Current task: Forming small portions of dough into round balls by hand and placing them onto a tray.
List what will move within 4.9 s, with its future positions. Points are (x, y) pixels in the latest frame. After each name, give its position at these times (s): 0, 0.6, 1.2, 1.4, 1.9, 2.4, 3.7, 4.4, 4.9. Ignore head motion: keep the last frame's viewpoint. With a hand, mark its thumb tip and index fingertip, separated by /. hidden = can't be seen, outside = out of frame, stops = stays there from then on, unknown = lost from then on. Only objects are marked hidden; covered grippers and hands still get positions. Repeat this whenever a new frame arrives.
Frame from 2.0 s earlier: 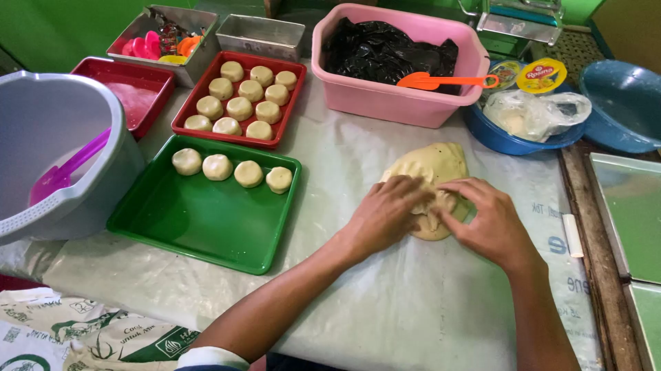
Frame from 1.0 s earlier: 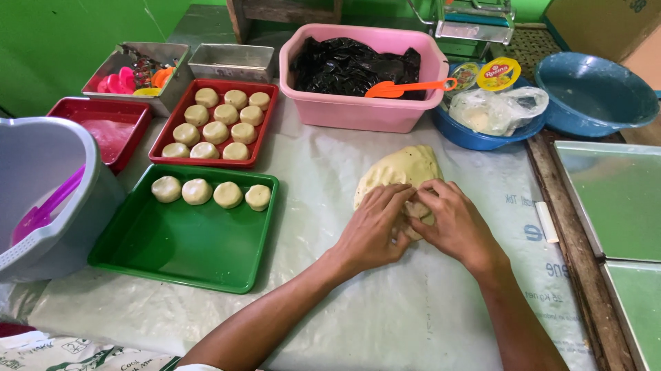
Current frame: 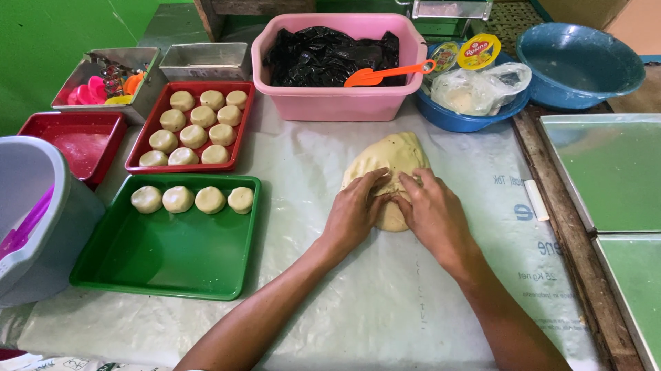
small dough ball: (410, 189) (408, 189) (419, 191) (429, 195) (394, 186) (352, 189) (376, 198) (370, 202) (373, 206)
left hand: (386, 198)/(385, 172) (386, 198)/(391, 189) (384, 196)/(390, 189) (384, 197)/(389, 189) (383, 199)/(369, 157) (373, 184)/(369, 165) (394, 206)/(383, 187) (378, 214)/(372, 200) (388, 214)/(381, 205)
right hand: (399, 200)/(401, 177) (402, 191)/(401, 180) (413, 198)/(414, 192) (421, 195)/(416, 188) (414, 207)/(402, 174) (387, 191)/(389, 180) (402, 178)/(393, 174) (369, 207)/(365, 194) (377, 201)/(372, 196)

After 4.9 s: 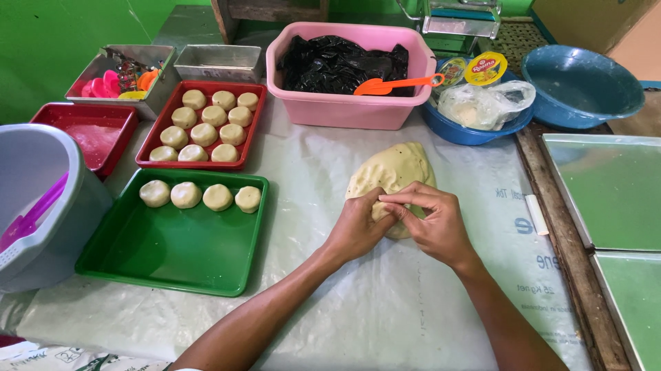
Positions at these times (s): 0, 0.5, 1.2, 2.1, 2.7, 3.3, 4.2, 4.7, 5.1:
small dough ball: (381, 209) (374, 204) (366, 200) (367, 206) hidden hidden (364, 218) (357, 207) (395, 216)
left hand: (395, 218)/(389, 209) (397, 207)/(387, 208) (374, 201)/(384, 192) (365, 196)/(375, 183) (345, 169)/(403, 175) (341, 164)/(380, 165) (349, 211)/(352, 144) (344, 169)/(323, 129) (417, 245)/(393, 157)
right hand: (386, 204)/(381, 199) (413, 182)/(412, 172) (394, 192)/(391, 183) (396, 190)/(395, 177) (370, 209)/(367, 198) (388, 184)/(375, 178) (370, 213)/(359, 149) (375, 201)/(360, 165) (412, 165)/(393, 148)

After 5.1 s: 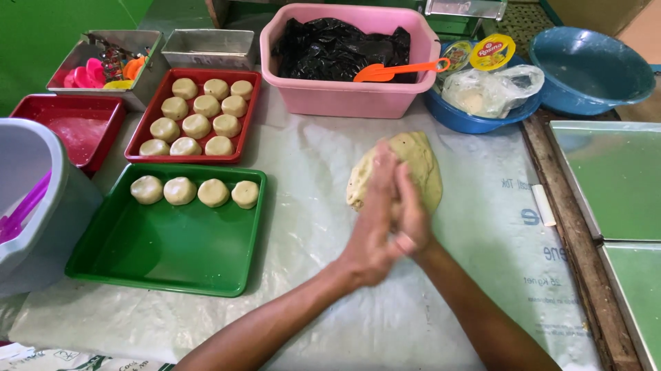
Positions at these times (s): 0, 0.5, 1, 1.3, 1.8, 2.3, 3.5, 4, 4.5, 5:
small dough ball: (396, 212) (405, 211) (369, 205) (387, 212) (419, 223) (372, 208) hidden (417, 220) (373, 211) (361, 210)
left hand: (422, 247)/(393, 150) (438, 268)/(389, 155) (375, 187)/(327, 129) (424, 277)/(401, 174) (447, 298)/(417, 180) (387, 203)/(343, 134) (385, 205)/(360, 140) (438, 300)/(414, 179) (391, 214)/(353, 132) (406, 215)/(386, 146)
right hand: (412, 157)/(393, 140) (442, 164)/(418, 117) (424, 206)/(371, 146) (407, 186)/(371, 162) (470, 172)/(429, 121) (427, 201)/(383, 149) (389, 209)/(377, 233) (458, 180)/(423, 135) (395, 196)/(367, 160) (409, 180)/(369, 166)

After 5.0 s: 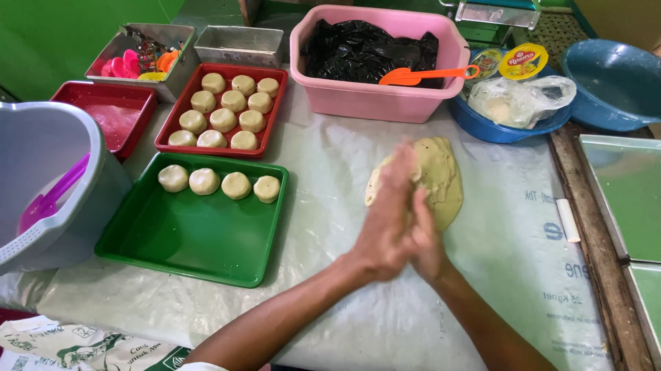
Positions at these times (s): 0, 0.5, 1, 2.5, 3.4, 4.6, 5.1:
small dough ball: (382, 204) (372, 204) (394, 181) (398, 187) (401, 191) (407, 194) (401, 191)
left hand: (429, 210)/(412, 142) (348, 145)/(358, 141) (405, 190)/(402, 185) (413, 188)/(412, 191) (417, 191)/(414, 178) (416, 202)/(396, 148) (410, 187)/(392, 145)
right hand: (432, 178)/(391, 162) (366, 227)/(362, 176) (389, 187)/(400, 165) (391, 197)/(393, 165) (385, 201)/(396, 160) (384, 204)/(393, 169) (384, 215)/(385, 161)

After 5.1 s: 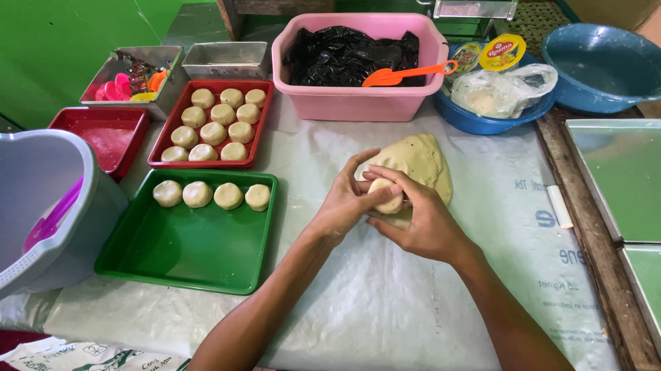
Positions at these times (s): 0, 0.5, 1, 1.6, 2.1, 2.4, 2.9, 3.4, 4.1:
small dough ball: (385, 196) (383, 183) (381, 194) (381, 193) (383, 198) (382, 192) (377, 200) (368, 203) (368, 209)
left hand: (394, 191)/(376, 151) (400, 194)/(390, 153) (391, 184)/(384, 155) (399, 200)/(385, 161) (396, 186)/(384, 163) (396, 187)/(380, 164) (394, 215)/(387, 188) (396, 218)/(387, 208) (395, 225)/(384, 217)
right hand: (369, 221)/(365, 168) (373, 211)/(376, 165) (360, 218)/(362, 171) (373, 215)/(364, 179) (366, 215)/(366, 174) (371, 206)/(370, 174) (366, 210)/(358, 184) (362, 214)/(356, 190) (366, 213)/(351, 196)

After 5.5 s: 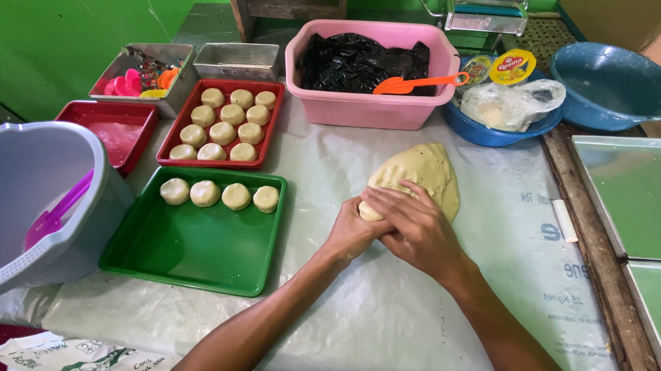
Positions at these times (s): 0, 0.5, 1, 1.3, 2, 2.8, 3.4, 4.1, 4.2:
small dough ball: (372, 209) (371, 211) (374, 212) (373, 211) (380, 209) (396, 219) (395, 213) (381, 207) (386, 204)
left hand: (406, 223)/(390, 214) (405, 225)/(391, 218) (407, 225)/(393, 218) (405, 223)/(392, 213) (387, 196)/(380, 175) (389, 201)/(382, 178) (404, 220)/(382, 172) (376, 186)/(396, 189) (377, 189)/(394, 192)
right hand: (371, 220)/(360, 196) (370, 218)/(358, 198) (375, 217)/(364, 197) (378, 216)/(367, 192) (369, 227)/(373, 186) (368, 226)/(375, 203) (373, 227)/(376, 202) (374, 231)/(380, 193) (380, 213)/(391, 198)

